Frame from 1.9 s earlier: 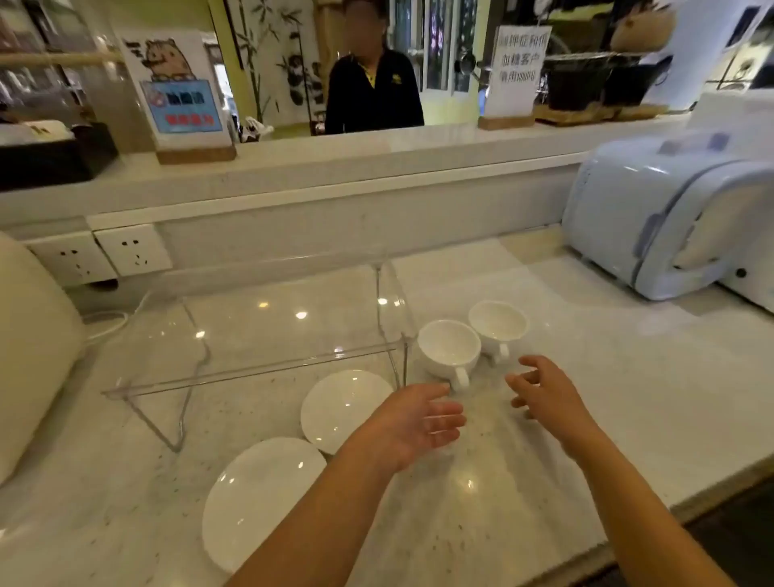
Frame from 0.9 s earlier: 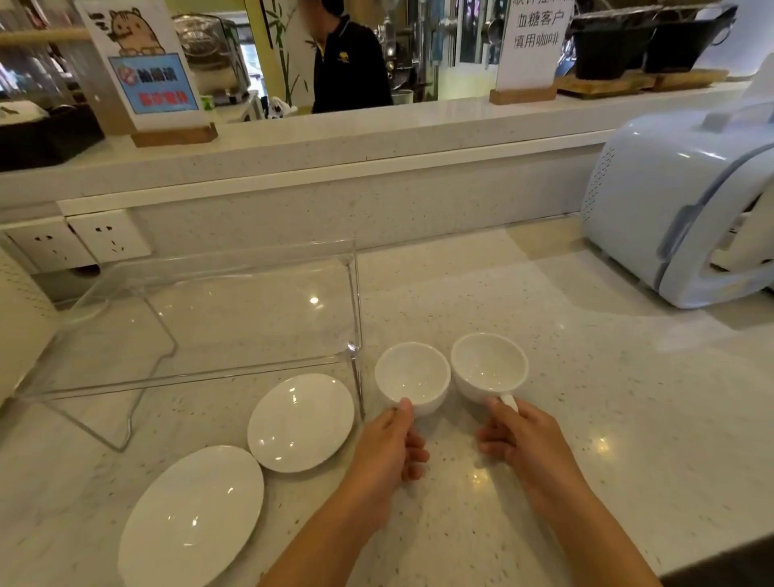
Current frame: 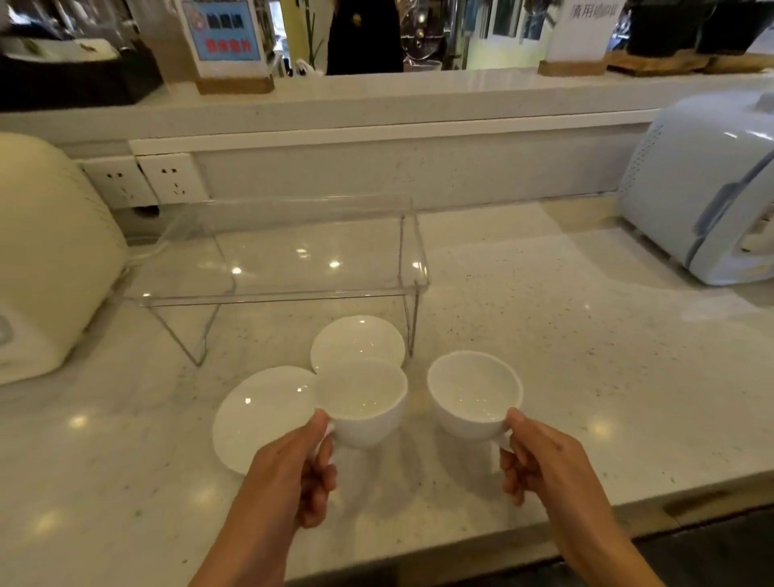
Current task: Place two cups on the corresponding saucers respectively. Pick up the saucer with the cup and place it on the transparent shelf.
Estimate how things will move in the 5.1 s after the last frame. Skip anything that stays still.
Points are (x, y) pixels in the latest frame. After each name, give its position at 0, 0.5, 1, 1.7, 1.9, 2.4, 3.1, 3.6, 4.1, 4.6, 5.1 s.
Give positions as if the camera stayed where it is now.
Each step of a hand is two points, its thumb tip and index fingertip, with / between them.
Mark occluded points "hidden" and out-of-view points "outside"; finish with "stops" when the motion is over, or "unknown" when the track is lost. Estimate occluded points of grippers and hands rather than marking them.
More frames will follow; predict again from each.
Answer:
white cup with handle: (362, 399) (220, 409) (234, 407) (261, 401) (262, 401) (262, 402) (264, 414) (209, 379) (211, 205) (212, 215) (216, 222)
white cup with handle: (474, 393) (380, 359) (357, 341) (349, 335) stops
white saucer: (269, 416) (269, 416) (269, 416) (269, 416) (269, 416) (269, 416) (268, 442) (193, 407) (187, 239) (197, 236) (197, 239)
left hand: (325, 409)/(327, 467) (189, 425)/(193, 471) (211, 423)/(216, 470) (243, 443)/(256, 465) (250, 444)/(262, 469) (216, 430)/(221, 429) (232, 412)/(236, 431) (128, 401)/(156, 381) (160, 191)/(177, 220) (178, 201)/(182, 222) (173, 202)/(182, 234)
right hand: (507, 410)/(502, 456) (410, 362)/(403, 401) (385, 340)/(378, 375) (374, 347)/(367, 376) (370, 349)/(363, 379) (389, 366)/(388, 370) (300, 389)/(299, 406) (272, 356)/(273, 337) (260, 187)/(257, 211) (245, 195)/(246, 218) (244, 197)/(256, 233)

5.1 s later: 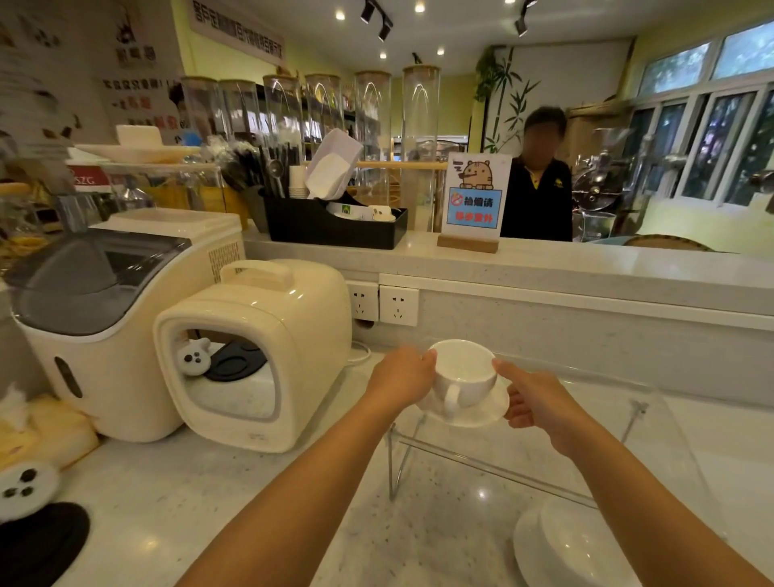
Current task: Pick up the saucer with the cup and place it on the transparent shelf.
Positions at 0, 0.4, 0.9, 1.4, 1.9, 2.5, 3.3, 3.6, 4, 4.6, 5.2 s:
white cup with handle: (580, 547) (580, 547) (580, 547) (580, 547) (593, 567) outside (622, 386) (611, 398) (607, 399) (604, 398) (610, 399)
white saucer: (550, 559) (550, 559) (550, 559) (550, 559) outside outside (602, 415) (595, 423) stops
left hand: (431, 347)/(420, 370) (441, 335)/(424, 341) (541, 570)/(518, 528) (560, 517)/(536, 535) (562, 544)/(544, 555) outside/(540, 571) (587, 355)/(562, 363) (584, 367)/(563, 376) (580, 369)/(569, 381) (556, 418)/(542, 411) (558, 421)/(552, 404)
right hand: (492, 358)/(493, 392) (515, 360)/(512, 376) (631, 564)/(616, 575) (632, 568)/outside (621, 581)/outside outside (660, 401)/(643, 433) (641, 404)/(632, 439) (635, 413)/(631, 446) outside outside

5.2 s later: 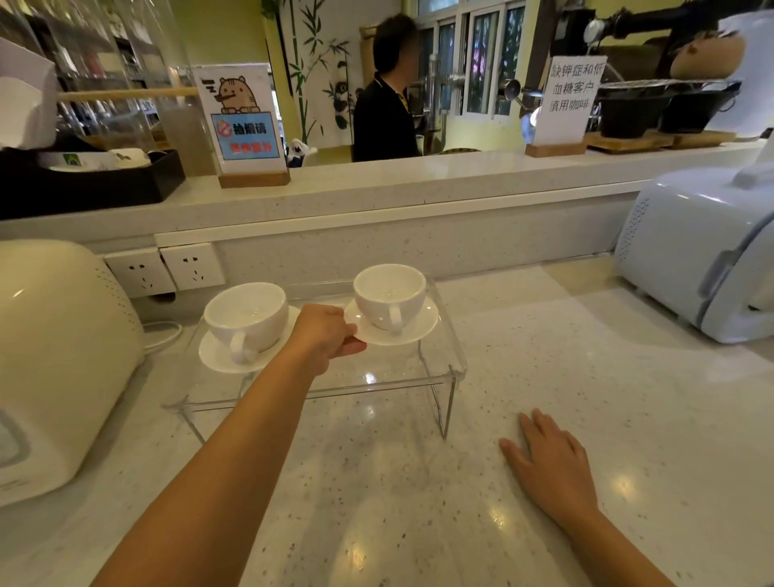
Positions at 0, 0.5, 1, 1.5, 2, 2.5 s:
left hand: (355, 330)/(351, 317) (359, 328)/(350, 313) (281, 324)/(295, 337) (217, 357)/(195, 359) (217, 350)/(206, 355) (223, 353)/(198, 336)

